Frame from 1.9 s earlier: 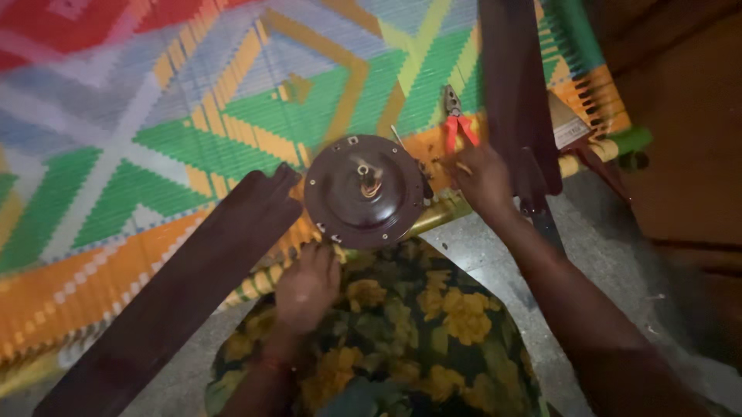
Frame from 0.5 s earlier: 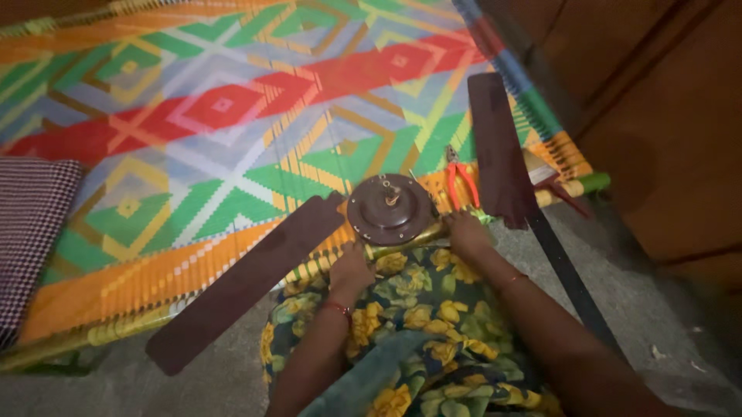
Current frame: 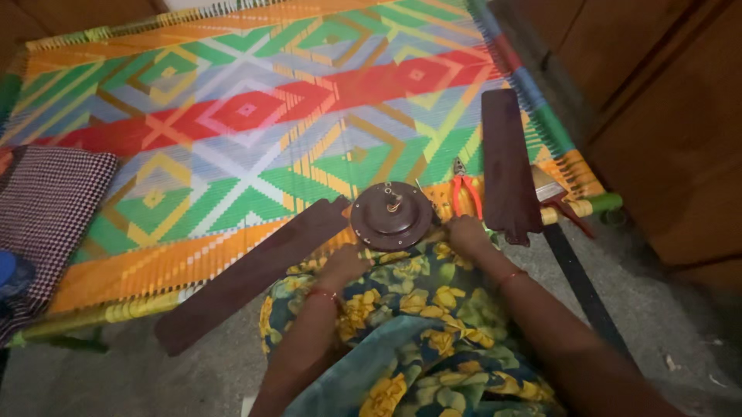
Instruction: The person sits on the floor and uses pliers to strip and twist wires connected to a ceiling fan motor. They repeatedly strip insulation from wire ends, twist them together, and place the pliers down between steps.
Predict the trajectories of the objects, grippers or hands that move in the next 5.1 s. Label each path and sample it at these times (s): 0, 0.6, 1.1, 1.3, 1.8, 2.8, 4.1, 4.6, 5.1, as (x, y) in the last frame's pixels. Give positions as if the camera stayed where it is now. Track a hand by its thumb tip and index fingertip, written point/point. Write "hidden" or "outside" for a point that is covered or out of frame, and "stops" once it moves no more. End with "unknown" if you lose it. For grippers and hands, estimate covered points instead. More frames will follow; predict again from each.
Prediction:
red-handled pliers: (463, 186) (448, 161) (461, 160) (471, 146) (454, 227) (425, 250) (423, 250) stops
thin yellow wire leads: hidden (372, 233) (362, 225) (370, 226) (389, 234) (383, 230) stops
left hand: (373, 264)/(365, 247) (367, 236)/(366, 234) (356, 226)/(357, 226) (362, 225)/(365, 218) (381, 227)/(383, 234) (376, 225)/(369, 233) (377, 225)/(374, 237) (376, 225)/(375, 236) (374, 224)/(369, 233)
right hand: (445, 240)/(448, 232) (440, 188)/(457, 181) (460, 155)/(462, 166) (474, 154)/(474, 155) (470, 256)/(455, 226) (444, 281)/(428, 252) (439, 279)/(429, 269) (438, 278)/(427, 269) (439, 276)/(421, 255)

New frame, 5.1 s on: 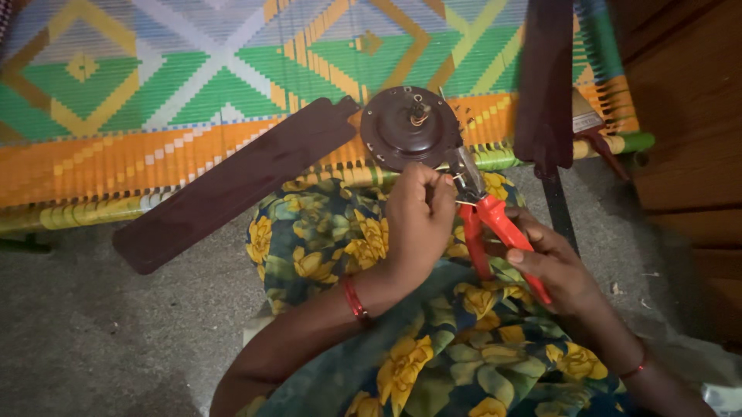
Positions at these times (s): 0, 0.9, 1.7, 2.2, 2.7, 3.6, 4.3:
right hand: (513, 255)/(485, 222) (503, 255)/(489, 240) (498, 256)/(487, 229) (498, 254)/(487, 230) (519, 248)/(492, 235) (501, 254)/(486, 227) (521, 246)/(498, 236)

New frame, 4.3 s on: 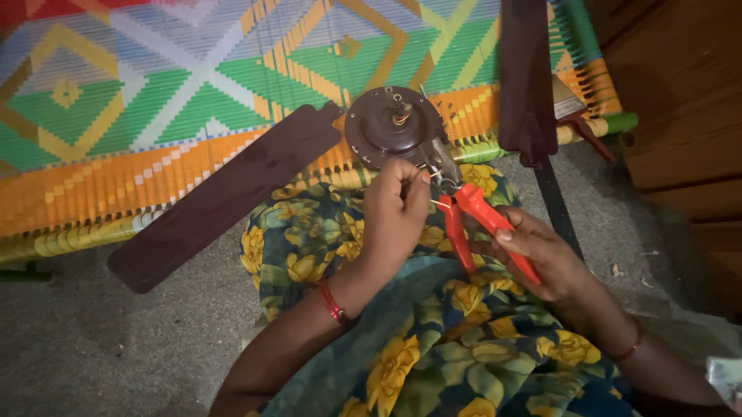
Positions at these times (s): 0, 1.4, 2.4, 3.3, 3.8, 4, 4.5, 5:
red-handled pliers: (467, 204) (476, 103) (490, 91) stops
thin yellow wire leads: (434, 188) (416, 182) (444, 197) (445, 211) (433, 213) (441, 212) stops
left hand: (428, 175)/(417, 184) (409, 175)/(403, 180) (441, 191)/(433, 189) (441, 207)/(438, 205) (432, 204)/(425, 214) (435, 209)/(431, 212) (444, 214)/(434, 215) (440, 215)/(434, 215)
right hand: (502, 234)/(480, 226) (474, 127)/(485, 115) (456, 190)/(455, 179) (447, 215)/(447, 198) (532, 156)/(519, 153) (472, 208)/(460, 197) (455, 216)/(452, 205) (459, 203)/(462, 190)

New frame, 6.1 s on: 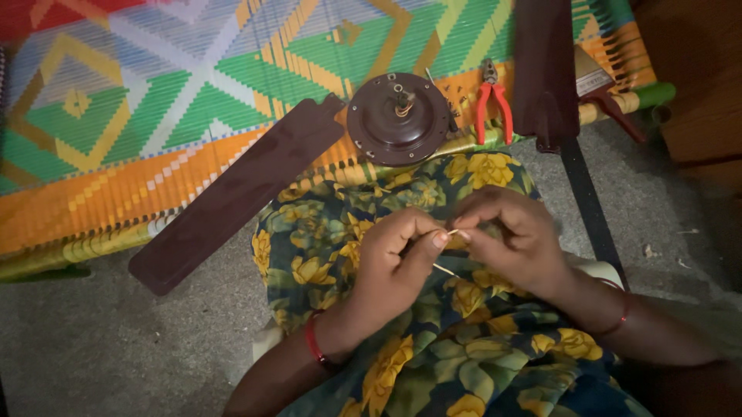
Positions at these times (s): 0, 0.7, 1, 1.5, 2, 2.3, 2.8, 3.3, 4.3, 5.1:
red-handled pliers: (493, 100) (493, 100) (500, 97) (499, 95) (455, 190) (447, 214) (450, 215) (453, 216) stops
thin yellow wire leads: (448, 241) (432, 211) (430, 192) (415, 196) (419, 190) (425, 194) (428, 196) (434, 195) stops
left hand: (443, 234)/(441, 244) (425, 207)/(422, 211) (419, 188)/(415, 195) (407, 189)/(406, 197) (411, 184)/(409, 192) (419, 186)/(415, 191) (423, 191)/(419, 193) (431, 195)/(424, 198) (433, 193)/(427, 195) (429, 187)/(426, 192)
right hand: (461, 233)/(462, 225) (515, 104)/(522, 92) (477, 120)/(495, 123) (500, 100)/(512, 103) (502, 224)/(503, 215) (492, 238)/(495, 232) (489, 239)/(494, 234) (486, 247)/(485, 240) (498, 238)/(499, 238) (502, 239)/(496, 236)

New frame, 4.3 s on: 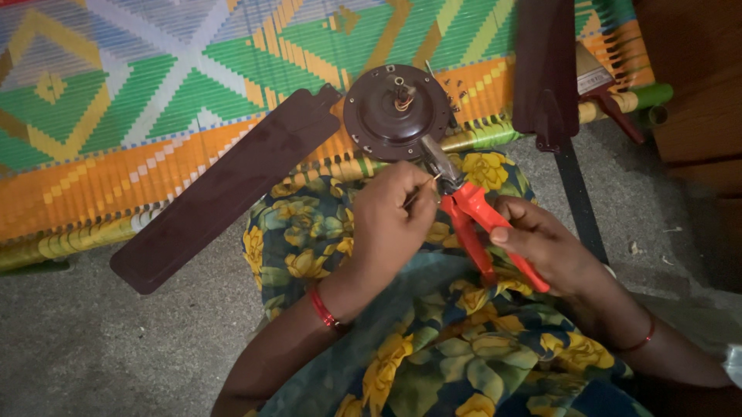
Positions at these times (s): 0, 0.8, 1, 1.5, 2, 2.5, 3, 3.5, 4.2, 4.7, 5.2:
red-handled pliers: (470, 205) (471, 202) (469, 204) (468, 207) (463, 203) (466, 203) (462, 201) (463, 204) (493, 169) (491, 101) (487, 94)
right hand: (495, 232)/(495, 232) (499, 232)/(492, 230) (496, 232)/(499, 233) (492, 234)/(499, 239) (489, 229)/(471, 217) (498, 227)/(489, 226) (496, 228)/(478, 216) (489, 231)/(478, 228) (510, 189)/(505, 180) (485, 107)/(503, 109) (470, 120)/(493, 111)

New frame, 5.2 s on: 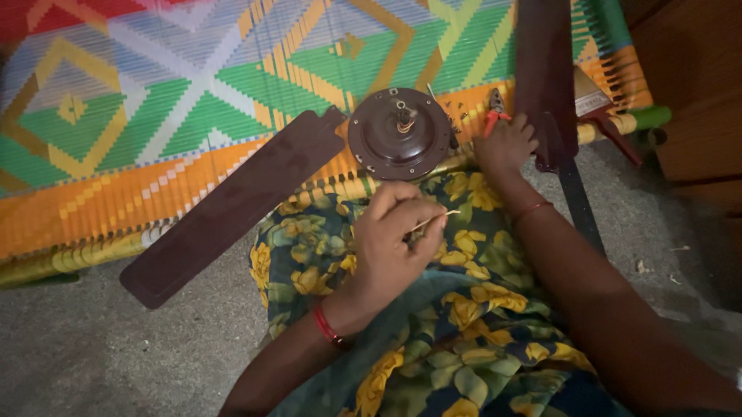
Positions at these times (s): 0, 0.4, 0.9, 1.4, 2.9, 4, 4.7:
thin yellow wire leads: (442, 215) (448, 220) (453, 224) (462, 236) (454, 244) (452, 258) (452, 247)
left hand: (441, 218)/(440, 210) (441, 223)/(438, 219) (452, 227)/(448, 219) (457, 238)/(451, 237) (445, 253)/(443, 252) (444, 256)/(445, 256) (450, 256)/(448, 249)
right hand: (479, 140)/(503, 131) (468, 136)/(472, 124) (465, 224)/(467, 211) (467, 243)/(466, 222) (460, 248)/(464, 235) (517, 220)/(506, 203) (470, 251)/(465, 242)

